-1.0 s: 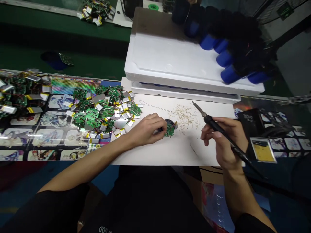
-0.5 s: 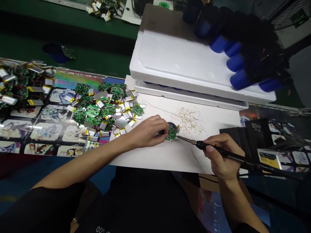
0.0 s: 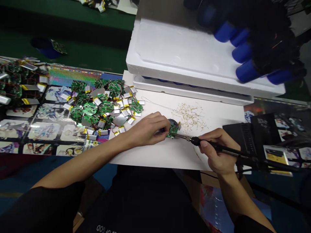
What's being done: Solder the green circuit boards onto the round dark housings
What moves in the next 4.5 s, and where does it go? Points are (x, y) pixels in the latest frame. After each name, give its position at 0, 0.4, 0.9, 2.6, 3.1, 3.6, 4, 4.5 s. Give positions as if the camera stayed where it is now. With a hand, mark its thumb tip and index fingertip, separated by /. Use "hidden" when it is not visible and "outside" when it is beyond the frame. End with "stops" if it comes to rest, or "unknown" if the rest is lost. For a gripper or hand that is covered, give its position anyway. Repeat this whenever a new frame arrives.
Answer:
black soldering iron: (218, 147) (217, 148) (220, 150) (191, 149) (196, 147) (193, 143) stops
round green circuit board: (173, 131) (173, 131) (173, 130) (178, 136) (186, 138) (177, 131) stops
round dark housing: (171, 127) (171, 128) (171, 126) (177, 135) (185, 136) (177, 130) (174, 129) (174, 128)
right hand: (197, 139)/(199, 139) (196, 139)/(198, 140) (201, 141)/(202, 142) (178, 149)/(184, 142) (183, 146)/(190, 141) (176, 142)/(185, 133) (175, 138)/(181, 131) (175, 138)/(180, 131)

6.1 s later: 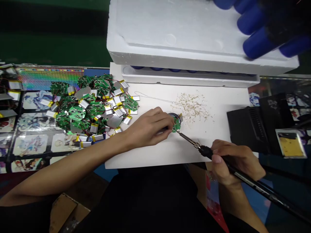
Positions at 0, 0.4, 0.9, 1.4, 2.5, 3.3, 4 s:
black soldering iron: (231, 168) (230, 170) (228, 170) (228, 170) (227, 166) (227, 139) (231, 134)
left hand: (171, 129)/(172, 132) (172, 129)/(172, 132) (172, 129)/(172, 132) (171, 130)/(171, 132) (170, 129)/(171, 132) (170, 129)/(172, 132) (172, 135)/(181, 118)
right hand: (209, 151)/(213, 153) (208, 151)/(212, 154) (204, 151)/(209, 153) (203, 150)/(208, 154) (203, 147)/(208, 151) (213, 130)/(227, 127) (225, 127)/(228, 123)

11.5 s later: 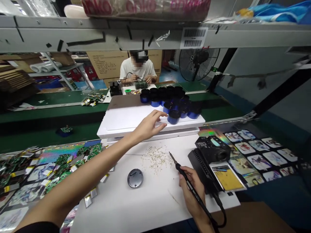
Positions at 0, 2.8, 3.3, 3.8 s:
black soldering iron: (190, 186) (183, 176) (184, 185) (188, 185)
left hand: (166, 125)/(168, 117) (126, 119)/(123, 108) (129, 119)/(127, 107) (129, 120)/(124, 105)
right hand: (180, 175)/(181, 169) (173, 179)/(175, 172) (177, 178)/(178, 172) (180, 180)/(178, 173)

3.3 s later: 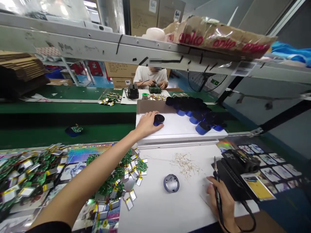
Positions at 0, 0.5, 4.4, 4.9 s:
black soldering iron: (217, 191) (222, 191) hidden (223, 185)

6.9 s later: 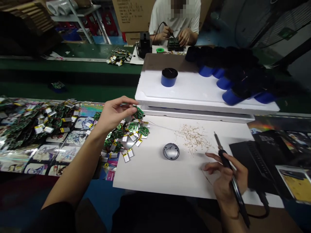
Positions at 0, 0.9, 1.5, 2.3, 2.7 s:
black soldering iron: (230, 175) (214, 154) (212, 159) (190, 153) (188, 156)
round dark housing with shiny top: (171, 151) (171, 151) (172, 148) stops
green circuit board with battery: (138, 113) (191, 141) (191, 149) (173, 149) (171, 150)
left hand: (139, 110)/(137, 106) (187, 139)/(179, 136) (174, 159)/(180, 142) (172, 147)/(174, 146) (173, 144)/(172, 145)
right hand: (225, 167)/(224, 157) (183, 149)/(204, 145) (189, 159)/(201, 150) (178, 157)/(178, 148) (175, 156)/(174, 152)

